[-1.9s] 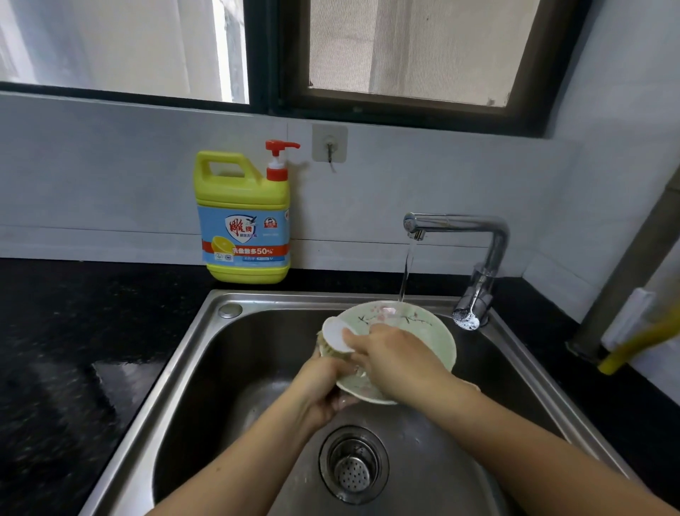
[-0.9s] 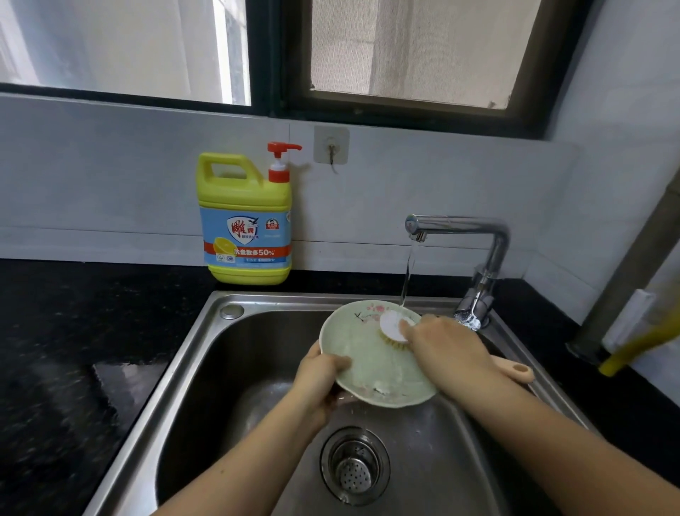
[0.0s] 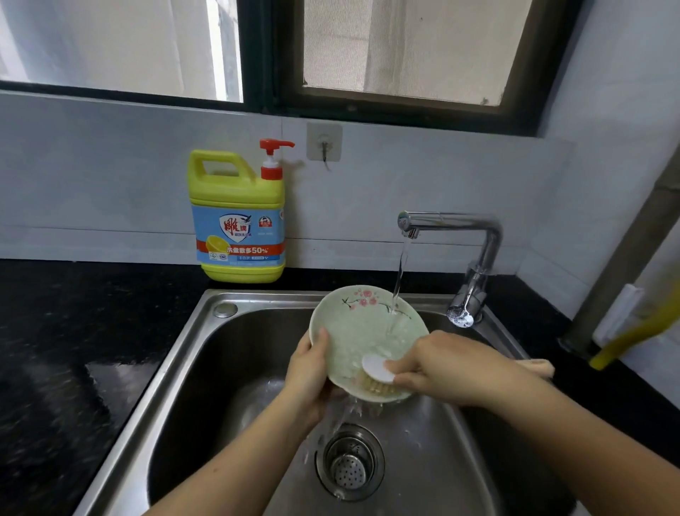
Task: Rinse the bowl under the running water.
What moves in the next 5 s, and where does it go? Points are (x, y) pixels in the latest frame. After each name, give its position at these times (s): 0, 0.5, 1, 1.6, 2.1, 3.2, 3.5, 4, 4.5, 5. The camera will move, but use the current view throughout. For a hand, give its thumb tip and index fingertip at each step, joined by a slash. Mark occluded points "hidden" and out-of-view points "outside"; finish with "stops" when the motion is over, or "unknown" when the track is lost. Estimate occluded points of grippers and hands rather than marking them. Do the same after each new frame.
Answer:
pale green floral bowl: (369, 343) (388, 374) (367, 346) (383, 311) (379, 336) (360, 346) (369, 344) (359, 347) (378, 349) (374, 350)
dish brush with wooden handle: (452, 371) (445, 351) (449, 379) (429, 396) (441, 400) (434, 352) (431, 387) (458, 348) (461, 396) (451, 348)
left hand: (327, 328)/(337, 319) (347, 370)/(357, 377) (336, 351)/(335, 343) (416, 363)/(425, 381) (342, 351)/(342, 338) (322, 337)/(328, 333) (327, 328)/(335, 328) (317, 343)/(324, 342) (344, 325)/(346, 319) (350, 360)/(337, 361)
right hand: (387, 377)/(383, 370) (415, 332)/(414, 320) (412, 354)/(414, 343) (408, 332)/(404, 326) (404, 356)/(402, 353) (415, 335)/(414, 315) (380, 381)/(367, 364) (426, 332)/(432, 341) (426, 373)/(424, 367) (427, 322)/(417, 325)

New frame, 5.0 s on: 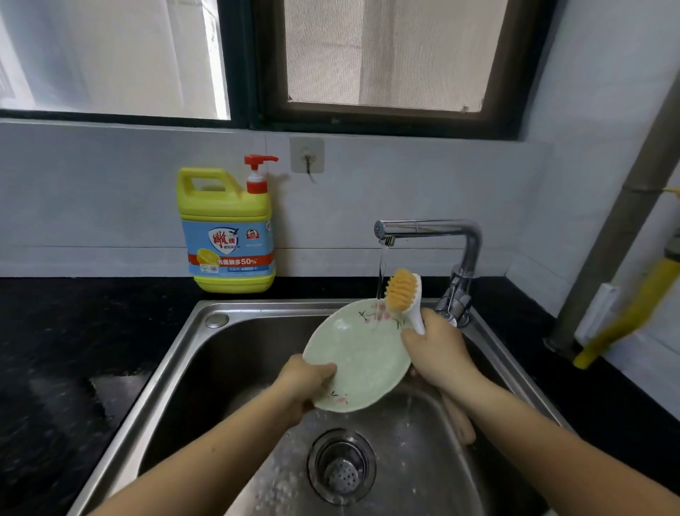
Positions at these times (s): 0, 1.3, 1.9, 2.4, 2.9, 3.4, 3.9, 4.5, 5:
pale green floral bowl: (358, 355) (375, 341) (344, 332) (340, 342) (337, 347) (292, 341) (311, 345) (346, 359) (351, 352)
dish brush with wooden handle: (430, 351) (441, 358) (442, 368) (416, 377) (411, 375) (387, 377) (422, 344) (455, 287) (459, 282)
left hand: (336, 366)/(325, 367) (377, 324)/(362, 299) (341, 321)/(326, 291) (341, 380)/(356, 359) (316, 343)/(302, 325) (256, 361)/(262, 333) (275, 360)/(281, 331) (309, 369)/(316, 342) (313, 361)/(317, 340)
right hand: (408, 327)/(398, 330) (406, 318)/(406, 340) (410, 317)/(406, 344) (381, 333)/(378, 346) (384, 356)/(380, 346) (372, 325)/(351, 350) (401, 326)/(393, 335) (442, 285)/(443, 284) (445, 277)/(445, 278)

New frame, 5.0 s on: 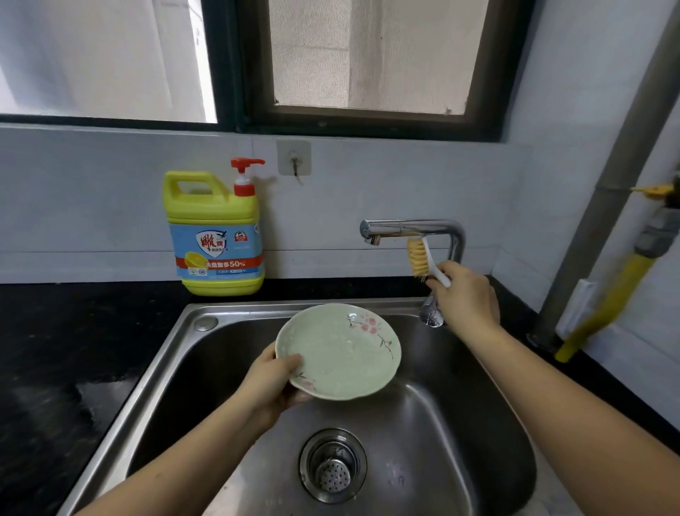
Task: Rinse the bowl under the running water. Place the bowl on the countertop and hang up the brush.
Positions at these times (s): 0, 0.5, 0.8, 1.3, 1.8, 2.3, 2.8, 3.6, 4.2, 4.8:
pale green floral bowl: (339, 351) (325, 361) (315, 371) (324, 372) (320, 355) (307, 334) (302, 310) (278, 306) (195, 320) (104, 340)
dish brush with wooden handle: (443, 280) (418, 330) (400, 370) (408, 395) (384, 339) (382, 328) (389, 333) (346, 320) (277, 353) (195, 360)
left hand: (301, 361)/(306, 340) (283, 370)/(291, 349) (273, 378)/(282, 376) (283, 355)/(293, 334) (282, 359)/(286, 365) (259, 331)/(267, 327) (255, 297)/(268, 305) (276, 392)/(272, 389) (144, 337)/(151, 339) (47, 351)/(47, 359)
right hand: (429, 276)/(430, 276) (401, 322)/(403, 331) (365, 347)/(366, 368) (376, 374)/(373, 385) (369, 333)/(361, 329) (365, 324)/(358, 308) (363, 330)/(364, 341) (338, 326)/(328, 285) (243, 324)/(244, 333) (161, 342)/(164, 356)

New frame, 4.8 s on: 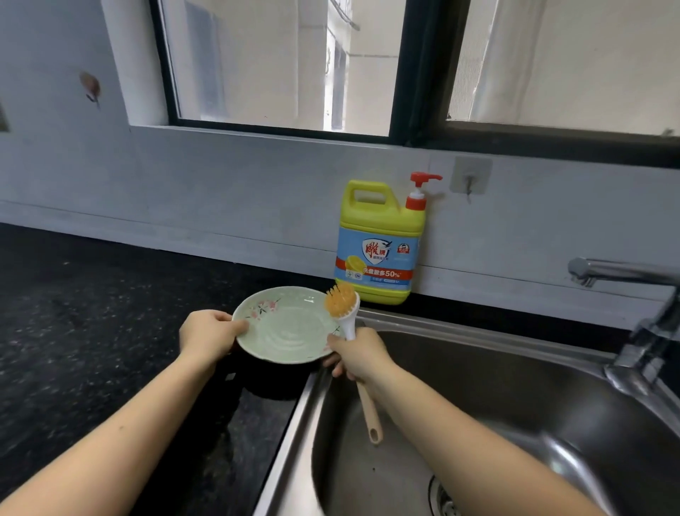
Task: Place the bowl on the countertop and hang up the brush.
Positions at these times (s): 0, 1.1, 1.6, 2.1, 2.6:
dish brush with wooden handle: (356, 362) (508, 362) (505, 368) (472, 313) (472, 273)
left hand: (246, 323)/(246, 330) (397, 345)/(400, 340) (453, 409)/(454, 367) (472, 377)/(466, 356) (476, 322)/(465, 305)
right hand: (331, 337)/(328, 349) (489, 369)/(467, 364) (482, 377)/(467, 365) (470, 278)/(487, 256) (475, 238)/(484, 227)

